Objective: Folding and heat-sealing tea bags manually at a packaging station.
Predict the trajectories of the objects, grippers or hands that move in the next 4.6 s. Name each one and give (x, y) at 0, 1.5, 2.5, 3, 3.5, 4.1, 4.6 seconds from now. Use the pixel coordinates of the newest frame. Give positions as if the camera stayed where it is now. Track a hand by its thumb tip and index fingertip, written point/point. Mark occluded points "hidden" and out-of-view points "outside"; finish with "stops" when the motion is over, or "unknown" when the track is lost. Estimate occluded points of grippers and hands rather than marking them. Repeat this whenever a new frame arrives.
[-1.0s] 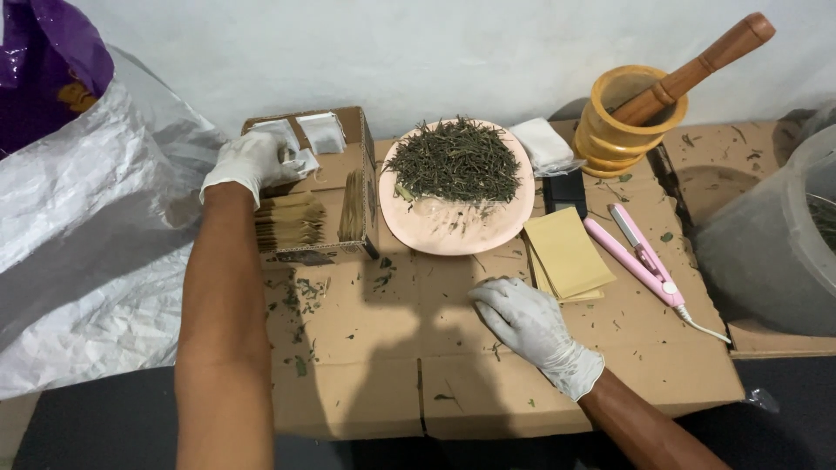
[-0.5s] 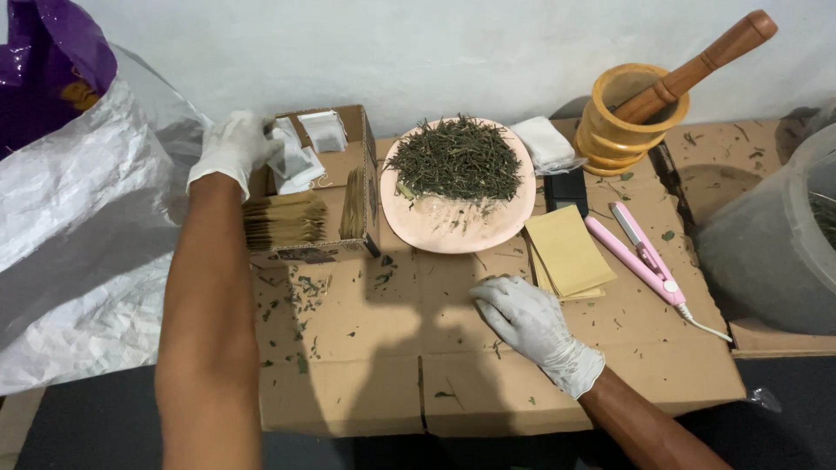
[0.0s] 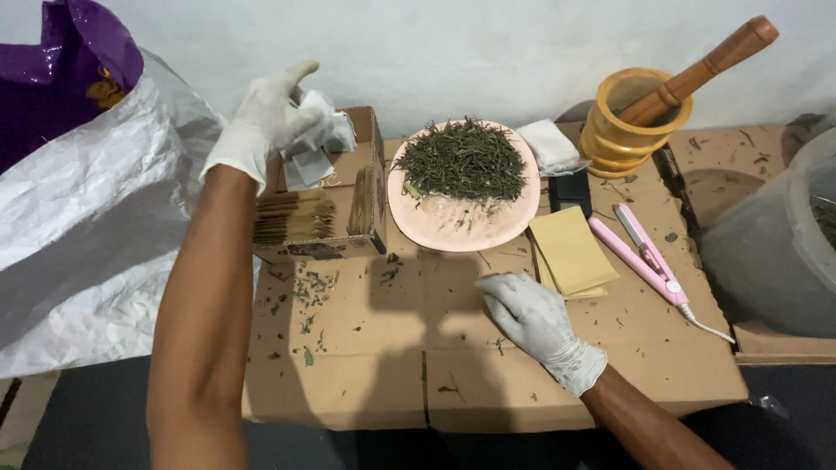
white tea bag: (315, 115) (529, 262) (455, 244) (456, 248) (466, 256) (481, 266) (488, 276)
pink heat-sealing iron: (643, 257) (643, 257) (631, 250) (628, 248) (614, 240) (523, 258) (510, 260)
left hand: (313, 116)/(315, 61) (506, 296)/(514, 270) (453, 253)/(442, 206) (450, 256)/(436, 209) (460, 265)/(455, 223) (476, 274)/(465, 232) (485, 278)/(479, 236)
right hand: (489, 294)/(479, 285) (529, 254)/(530, 246) (623, 269)/(655, 249) (619, 266)/(650, 259) (623, 263)/(621, 233) (533, 278)/(527, 246) (509, 276)/(508, 251)

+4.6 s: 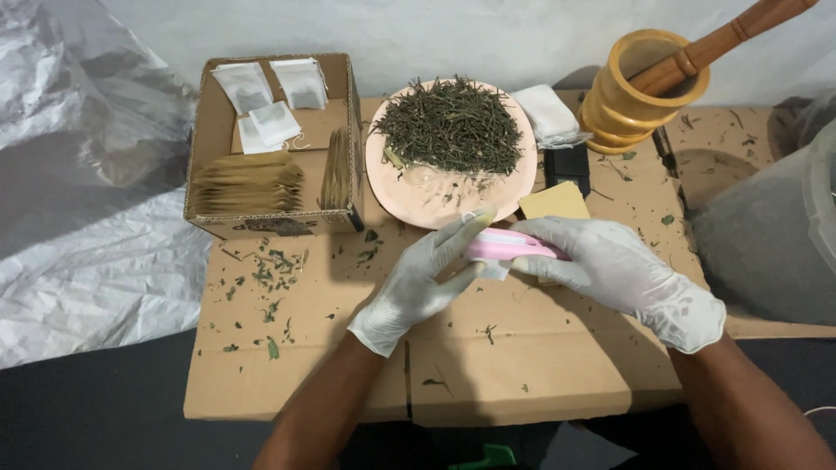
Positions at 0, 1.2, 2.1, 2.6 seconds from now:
pink heat-sealing iron: (516, 245) (507, 248) (500, 246) (499, 244)

